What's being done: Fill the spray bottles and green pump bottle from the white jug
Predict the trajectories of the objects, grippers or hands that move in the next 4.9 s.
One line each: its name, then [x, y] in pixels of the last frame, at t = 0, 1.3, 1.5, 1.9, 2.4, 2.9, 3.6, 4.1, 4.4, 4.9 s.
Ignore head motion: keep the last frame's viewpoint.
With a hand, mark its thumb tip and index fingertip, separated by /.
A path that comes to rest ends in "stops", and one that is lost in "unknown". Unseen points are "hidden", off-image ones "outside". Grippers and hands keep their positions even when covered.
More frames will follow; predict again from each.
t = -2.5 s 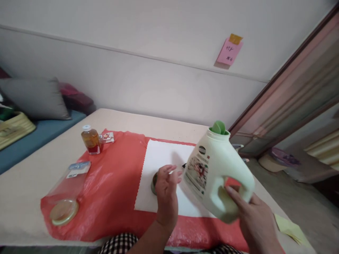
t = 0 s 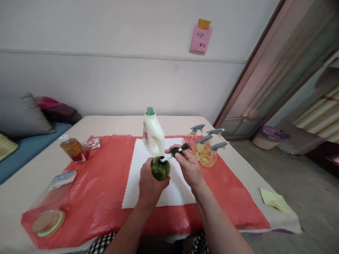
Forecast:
round green pump bottle: [160, 169] [167, 171] [169, 172] [166, 170] [166, 171] [168, 172] [167, 173] [165, 174] [163, 173] [160, 182]
black pump head with tube: [179, 150] [171, 156] [171, 157] [167, 154] [167, 155] [170, 154] [170, 155] [169, 158] [166, 158] [158, 167]
left hand: [167, 176]/[153, 158] [165, 178]/[157, 158] [168, 182]/[159, 159] [166, 179]/[155, 159] [168, 181]/[156, 159] [171, 183]/[158, 160] [171, 182]/[158, 161] [172, 184]/[160, 162] [169, 184]/[158, 163] [166, 190]/[158, 170]
right hand: [175, 154]/[172, 149] [168, 159]/[164, 156] [167, 163]/[164, 158] [164, 160]/[161, 154] [164, 161]/[163, 154] [169, 161]/[164, 154] [162, 162]/[166, 158] [158, 163]/[163, 159] [161, 165]/[157, 157] [154, 175]/[157, 171]

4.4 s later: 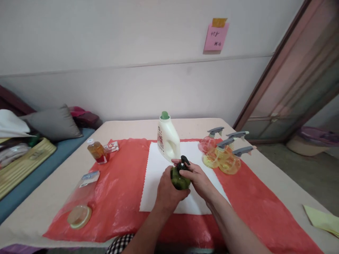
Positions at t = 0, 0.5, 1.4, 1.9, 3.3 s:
round green pump bottle: [180, 179] [177, 188] [175, 188] stops
black pump head with tube: [183, 163] [174, 171] [174, 173] [174, 173] [172, 175]
left hand: [188, 190]/[175, 168] [183, 196]/[175, 175] [169, 211]/[162, 188] [159, 220]/[157, 206] [181, 198]/[166, 178]
right hand: [179, 170]/[174, 161] [171, 180]/[174, 176] [208, 228]/[205, 219] [207, 233]/[208, 223] [204, 225]/[205, 223]

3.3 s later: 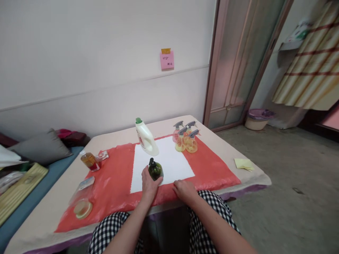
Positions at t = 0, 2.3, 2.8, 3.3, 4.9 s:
round green pump bottle: [155, 171] [157, 160] [179, 169] [187, 155] [188, 154]
black pump head with tube: [152, 163] [154, 152] [184, 162] [190, 145] [189, 144]
left hand: [160, 175]/[147, 165] [160, 164]/[150, 154] [178, 177]/[173, 160] [172, 187]/[175, 179] [138, 197]/[136, 192]
right hand: [175, 187]/[177, 187] [171, 174]/[173, 166] [177, 168]/[183, 162] [183, 149]/[191, 145] [184, 180]/[187, 177]

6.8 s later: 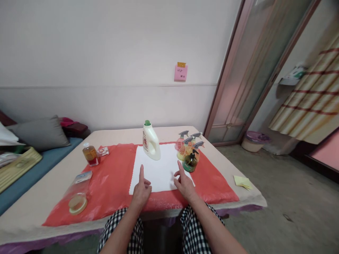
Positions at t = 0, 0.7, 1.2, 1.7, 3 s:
white detergent jug with green spout: [151, 142] [151, 142] [151, 142] [151, 142] [145, 151]
left hand: [149, 186]/[140, 167] [149, 186]/[142, 166] [152, 172]/[147, 163] [154, 155]/[151, 153] [144, 152]/[137, 148]
right hand: [177, 180]/[177, 162] [177, 181]/[177, 161] [176, 179]/[171, 172] [159, 153]/[159, 146] [192, 156]/[196, 155]

